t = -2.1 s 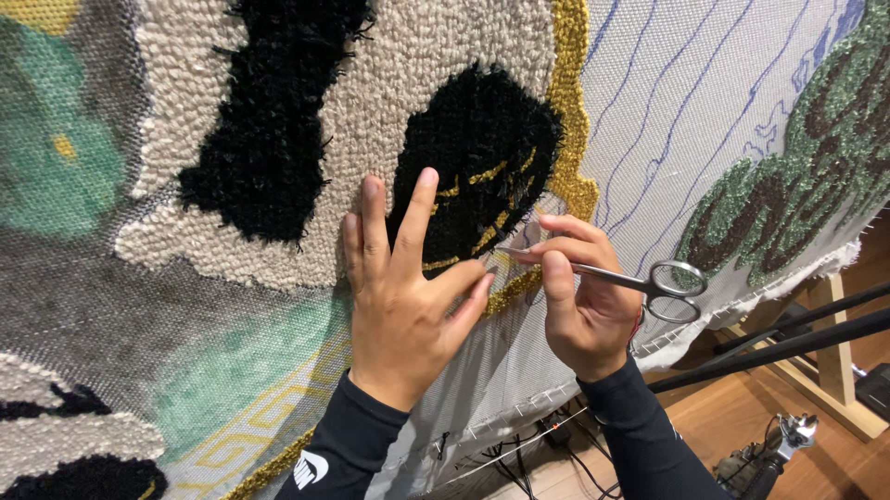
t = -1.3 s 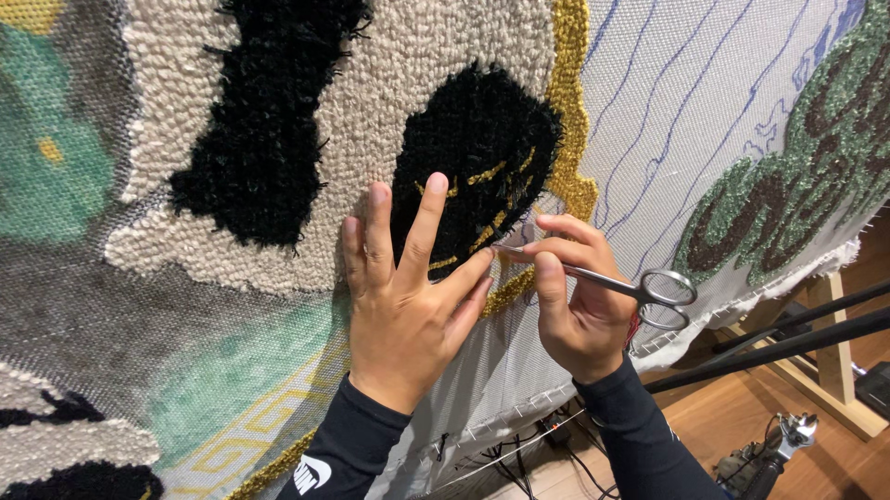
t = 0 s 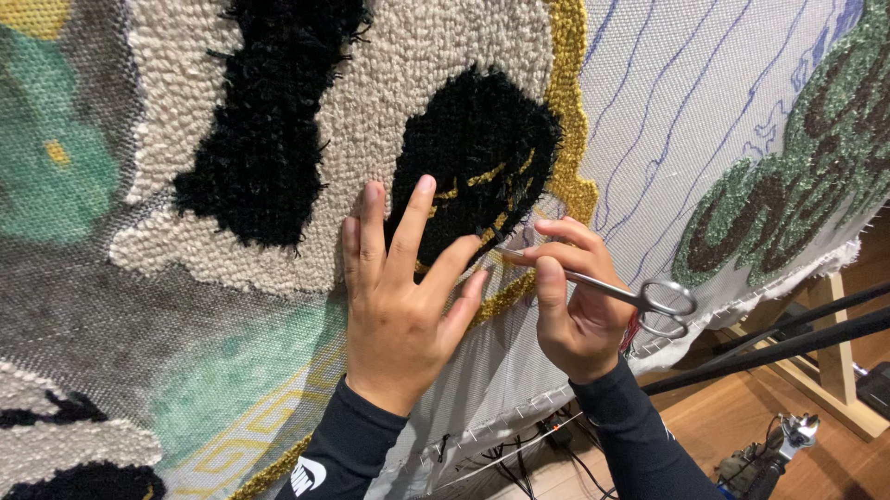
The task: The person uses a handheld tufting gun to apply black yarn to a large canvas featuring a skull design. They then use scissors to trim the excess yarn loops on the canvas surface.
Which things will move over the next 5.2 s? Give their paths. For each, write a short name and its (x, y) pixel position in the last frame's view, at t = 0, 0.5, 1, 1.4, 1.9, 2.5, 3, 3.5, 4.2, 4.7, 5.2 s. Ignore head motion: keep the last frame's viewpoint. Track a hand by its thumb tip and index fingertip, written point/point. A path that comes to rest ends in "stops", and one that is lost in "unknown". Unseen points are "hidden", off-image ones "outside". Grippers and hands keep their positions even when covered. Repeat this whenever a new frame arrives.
silver metal scissors: (601, 286) (573, 287) (583, 287) (580, 287) (566, 289) (654, 262) (625, 271) (593, 270) (635, 276) (609, 289) (580, 299)
left hand: (479, 276)/(475, 245) (483, 277)/(470, 235) (484, 282)/(468, 237) (485, 281)/(469, 236) (485, 285)/(469, 237) (503, 288)/(503, 256) (504, 283)/(502, 218) (499, 300)/(490, 225) (494, 288)/(480, 238) (497, 276)/(484, 232) (498, 280)/(484, 225)
right hand: (544, 258)/(534, 248) (516, 259)/(511, 248) (527, 264)/(515, 257) (520, 262)/(512, 255) (510, 265)/(505, 254) (594, 241)/(590, 227) (561, 252)/(566, 234) (533, 250)/(532, 236) (560, 269)/(561, 246) (536, 268)/(542, 255) (512, 263)/(516, 253)

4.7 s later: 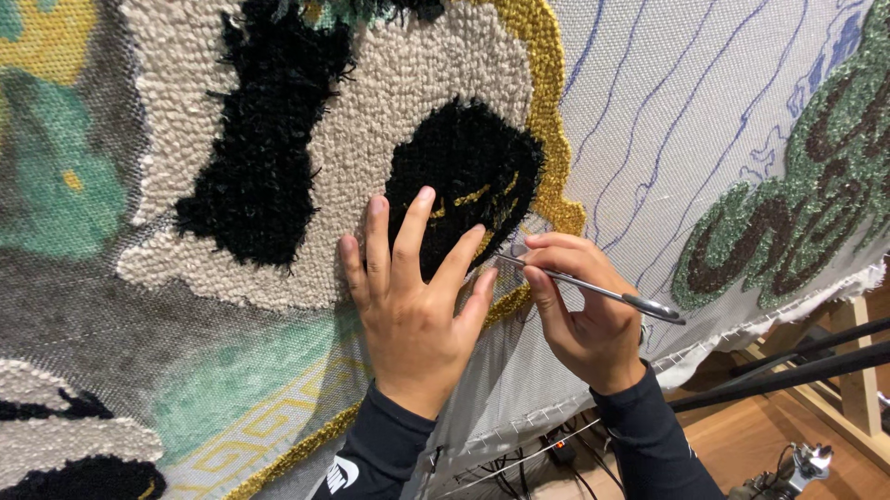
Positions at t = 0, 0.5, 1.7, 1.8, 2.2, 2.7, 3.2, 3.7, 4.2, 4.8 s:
silver metal scissors: (592, 287) (568, 297) (582, 283) (581, 283) (571, 286) (567, 281) (582, 284) (592, 278) (563, 287) (585, 281)
right hand: (526, 268)/(532, 256) (506, 263)/(510, 254) (519, 263)/(515, 255) (515, 263)/(512, 252) (507, 264)/(505, 251) (508, 258)/(503, 249) (520, 258)/(514, 254) (531, 257)/(520, 253) (502, 265)/(500, 250) (522, 256)/(514, 252)

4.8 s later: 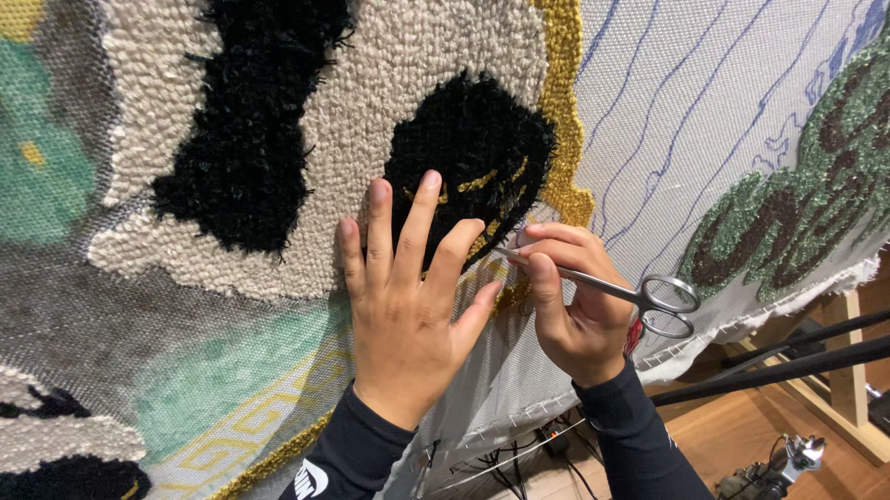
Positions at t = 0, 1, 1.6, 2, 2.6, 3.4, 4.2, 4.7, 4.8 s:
silver metal scissors: (601, 285) (618, 283) (589, 289) (601, 283) (590, 288) (651, 283) (666, 243) (639, 201) (643, 196)
left hand: (495, 281)/(476, 223) (498, 287)/(499, 259) (499, 287)/(500, 253) (500, 289)/(502, 255) (498, 291)/(499, 259) (502, 306)/(502, 273) (505, 361)/(497, 320) (525, 301)/(517, 266) (536, 286)/(526, 253)
right hand: (534, 256)/(525, 252) (552, 256)/(541, 249) (527, 263)/(522, 252) (536, 260)/(529, 251) (522, 259)/(516, 248) (580, 255)/(561, 249) (600, 245)/(599, 228) (596, 227)/(605, 204) (598, 233)/(608, 210)

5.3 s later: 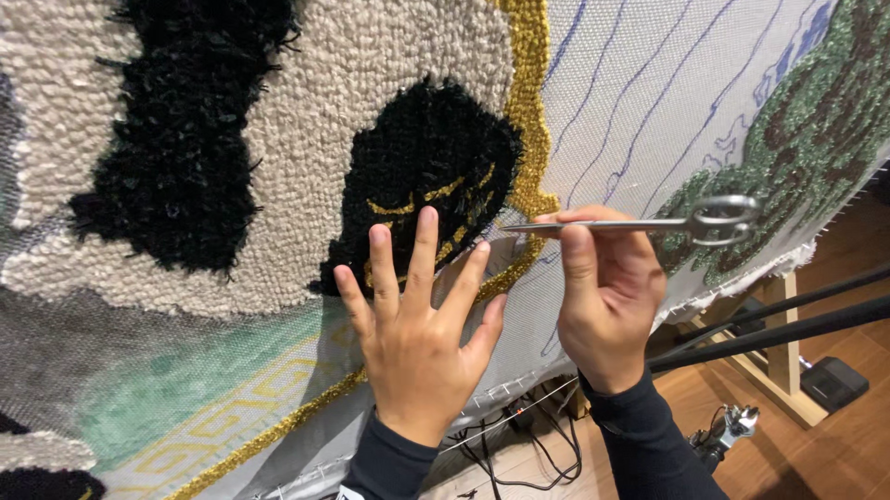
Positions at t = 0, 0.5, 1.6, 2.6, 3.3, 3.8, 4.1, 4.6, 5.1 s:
silver metal scissors: (634, 225) (584, 265) (572, 275) (580, 272) (540, 272) (566, 269) (545, 274) (564, 272) (575, 277)
left hand: (499, 300)/(485, 250) (493, 301)/(476, 254) (474, 296)/(437, 221) stops
right hand: (570, 231)/(568, 216) (523, 259)/(530, 240) (507, 258)/(513, 234) (516, 254)/(515, 232) (485, 251)/(482, 234) (501, 247)/(500, 229) (485, 246)/(483, 232) (498, 246)/(497, 229) (509, 250)/(507, 232)

